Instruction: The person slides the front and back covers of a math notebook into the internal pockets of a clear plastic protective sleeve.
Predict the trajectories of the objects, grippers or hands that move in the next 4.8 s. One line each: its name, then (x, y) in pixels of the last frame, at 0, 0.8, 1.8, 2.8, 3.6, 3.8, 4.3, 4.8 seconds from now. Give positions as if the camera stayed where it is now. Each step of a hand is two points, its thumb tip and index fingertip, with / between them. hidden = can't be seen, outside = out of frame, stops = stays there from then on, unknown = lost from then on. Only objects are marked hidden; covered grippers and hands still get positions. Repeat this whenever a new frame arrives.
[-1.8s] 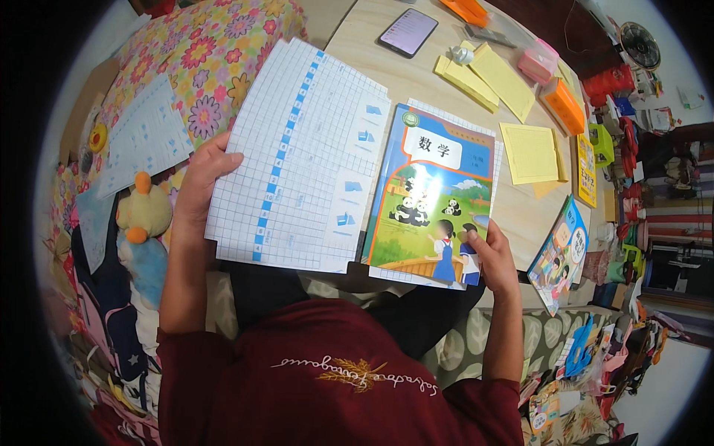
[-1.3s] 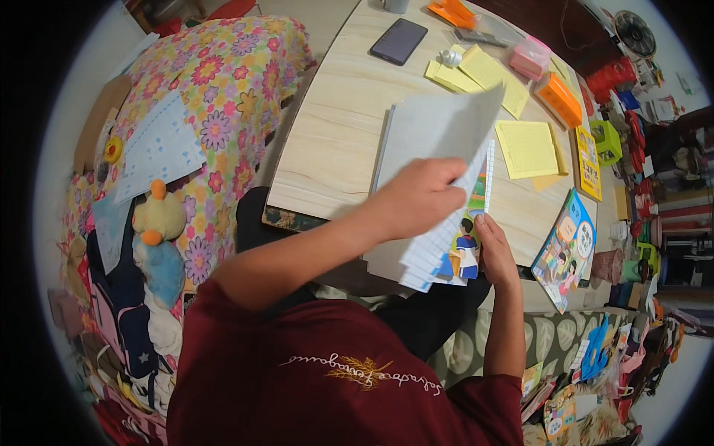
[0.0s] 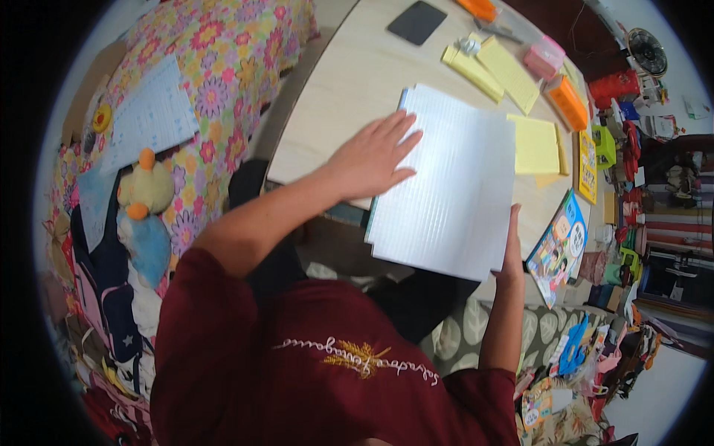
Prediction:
math textbook with panda cover: (440, 185) (435, 182) (430, 187) (495, 178) (429, 182) (426, 181) (425, 178) (427, 187)
clear plastic book cover film: (444, 184) (438, 179) (432, 187) (477, 172) (433, 182) (429, 181) (427, 179) (429, 188)
white and blue grid backing paper: (444, 184) (438, 179) (432, 187) (477, 172) (433, 182) (429, 181) (427, 179) (429, 188)
left hand: (409, 169)/(417, 128) (343, 237)/(350, 224) (381, 240)/(385, 224) (471, 298)/(480, 233) (356, 189)/(365, 150) (410, 147)/(413, 110) (398, 124)/(401, 88) (356, 193)/(381, 155)
right hand: (517, 203)/(481, 202) (485, 225)/(478, 215) (469, 253)/(464, 257) (472, 248)/(472, 231) (466, 250)/(453, 251) (458, 248)/(450, 249) (475, 248)/(462, 249) (473, 254)/(463, 252)

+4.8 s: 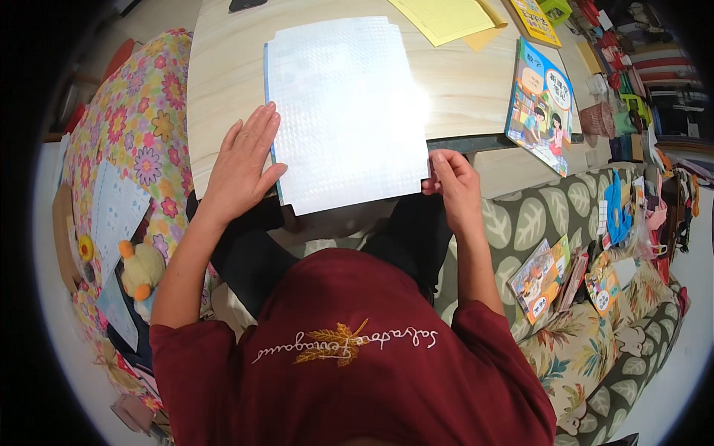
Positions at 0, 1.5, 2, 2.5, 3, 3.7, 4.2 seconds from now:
math textbook with panda cover: (344, 114) (330, 105) (330, 105) (332, 108) (330, 109) stops
clear plastic book cover film: (347, 114) (208, 126) (220, 152) (226, 150) (222, 148) (221, 147) (220, 142)
white and blue grid backing paper: (347, 114) (208, 126) (220, 152) (226, 150) (222, 148) (221, 147) (220, 142)
left hand: (279, 163)/(278, 116) (201, 206)/(211, 192) (183, 232)/(151, 224) (292, 208)/(274, 171) (285, 206)/(275, 189) (263, 205)/(258, 206) (287, 197)/(273, 198)
right hand: (437, 154)/(427, 157) (344, 138)/(332, 139) (326, 153)/(324, 143) (339, 194)/(333, 172) unknown

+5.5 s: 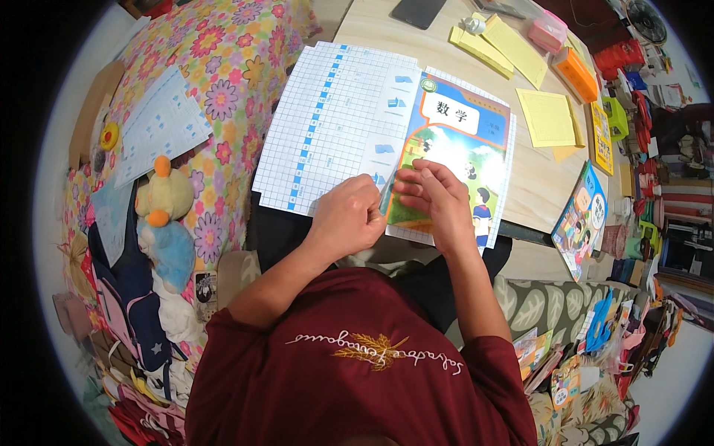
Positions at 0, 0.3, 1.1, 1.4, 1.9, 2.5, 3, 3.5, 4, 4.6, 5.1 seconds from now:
math textbook with panda cover: (452, 154) (452, 154) (452, 154) (452, 154) (452, 154) (452, 154) (451, 158) (451, 153) (449, 153) (465, 161) (484, 169)
white and blue grid backing paper: (335, 128) (337, 128) (332, 129) (334, 127) (334, 127) (333, 126) (333, 127) (330, 128) (326, 128) (343, 131) (358, 130)
left hand: (372, 212)/(366, 210) (373, 212)/(367, 210) (400, 134)/(387, 133) (413, 149)/(387, 146) (407, 157)/(382, 152) (395, 144)/(384, 144) (389, 139)/(386, 147) (386, 138)/(380, 145) (377, 133)/(374, 138) (403, 133)/(392, 139) (415, 137)/(405, 142)
right hand: (425, 170)/(413, 164) (408, 162)/(406, 159) (397, 153)/(409, 151) (405, 198)/(404, 202) (378, 201)/(393, 195) (374, 200)/(388, 197) (419, 131)/(417, 122) (411, 118)/(408, 97) (419, 111)/(422, 96) (475, 125)/(469, 119) (472, 133)/(466, 128)

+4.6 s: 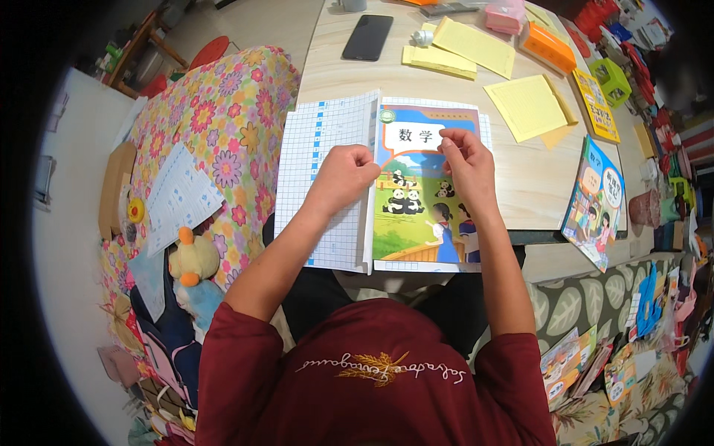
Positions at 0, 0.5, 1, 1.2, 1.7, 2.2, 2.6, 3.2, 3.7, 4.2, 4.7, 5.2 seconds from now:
math textbook with panda cover: (427, 184) (445, 186) (449, 191) (455, 208) (455, 208) (455, 208) (389, 191) (441, 234) (443, 218) (417, 187) (417, 185) (413, 182)
white and blue grid backing paper: (326, 181) (343, 176) (360, 179) (368, 180) (375, 182) (379, 184) (446, 174) (419, 182) (435, 182) (476, 179) stops
left hand: (374, 169)/(366, 178) (387, 170)/(379, 178) (413, 178)/(402, 180) (425, 179)/(414, 182) (423, 167)/(416, 172) (314, 151)/(325, 147) (389, 175)/(406, 160) (412, 172)/(415, 140) (413, 156)/(418, 129) (434, 181)/(429, 134) (434, 198)/(433, 143) (437, 196)/(436, 157)
right hand: (444, 141)/(439, 135) (443, 150)/(440, 145) (442, 149)/(439, 145) (436, 144)/(436, 143) (429, 146)/(437, 155) (439, 147)/(447, 154) (456, 146)/(460, 151) (462, 147)/(470, 151) (463, 148)/(470, 153) (482, 148)/(485, 153) (492, 150)/(496, 155) (503, 151)/(499, 161)

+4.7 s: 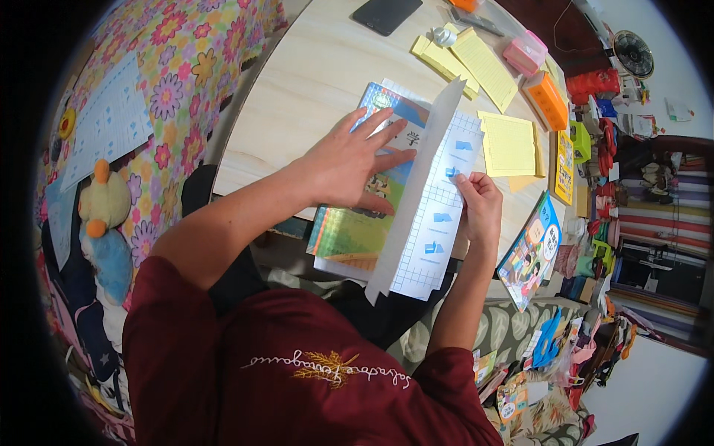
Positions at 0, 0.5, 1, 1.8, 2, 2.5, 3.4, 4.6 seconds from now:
math textbook with panda cover: (382, 190) (377, 183) (376, 186) (398, 189) (401, 191) (403, 192) (403, 190) (399, 188)
white and blue grid backing paper: (432, 195) (429, 195) (437, 193) (442, 201) (440, 200) (439, 204) (456, 213) (472, 218)
left hand: (388, 205)/(408, 147) (392, 203)/(405, 162) (396, 206)/(408, 166) (394, 225)/(410, 176) (397, 223)/(412, 170) (397, 200)/(412, 166) (416, 198)/(432, 158) (435, 199)/(446, 153)
right hand: (459, 173)/(460, 179) (470, 179)/(460, 185) (455, 211)/(453, 219) (459, 218)/(458, 224) (460, 219)/(459, 226) (467, 224)/(466, 230) (482, 232)/(480, 237) (500, 240)/(501, 246)

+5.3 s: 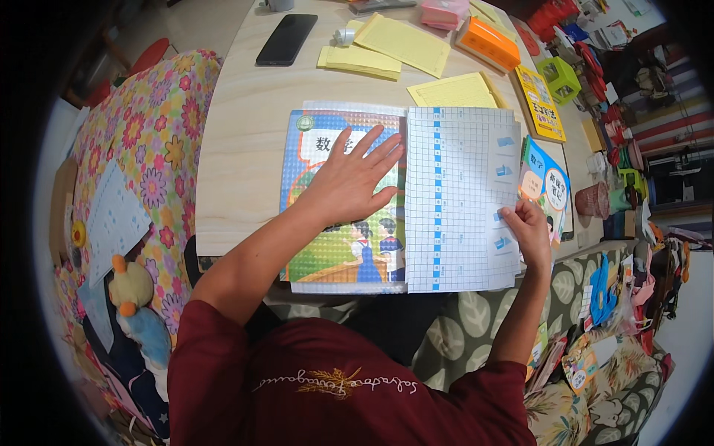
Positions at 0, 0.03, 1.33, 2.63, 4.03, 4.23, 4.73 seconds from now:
clear plastic book cover film: (349, 197) (350, 197) (352, 198) (360, 208) (356, 206) (357, 200) (358, 196)
white and blue grid backing paper: (462, 198) (462, 199) (529, 193) (511, 187) stops
left hand: (392, 186)/(399, 146) (391, 186)/(398, 146) (392, 185)/(397, 142) (350, 286)/(375, 255) (342, 277)/(343, 222) (309, 225)/(296, 174) (337, 164)/(325, 119)
right hand: (503, 210)/(503, 211) (503, 210)/(504, 211) (565, 214)/(563, 218) (438, 285)/(424, 281) (447, 267)/(385, 233) (443, 258)/(391, 223) (423, 225)/(389, 204)

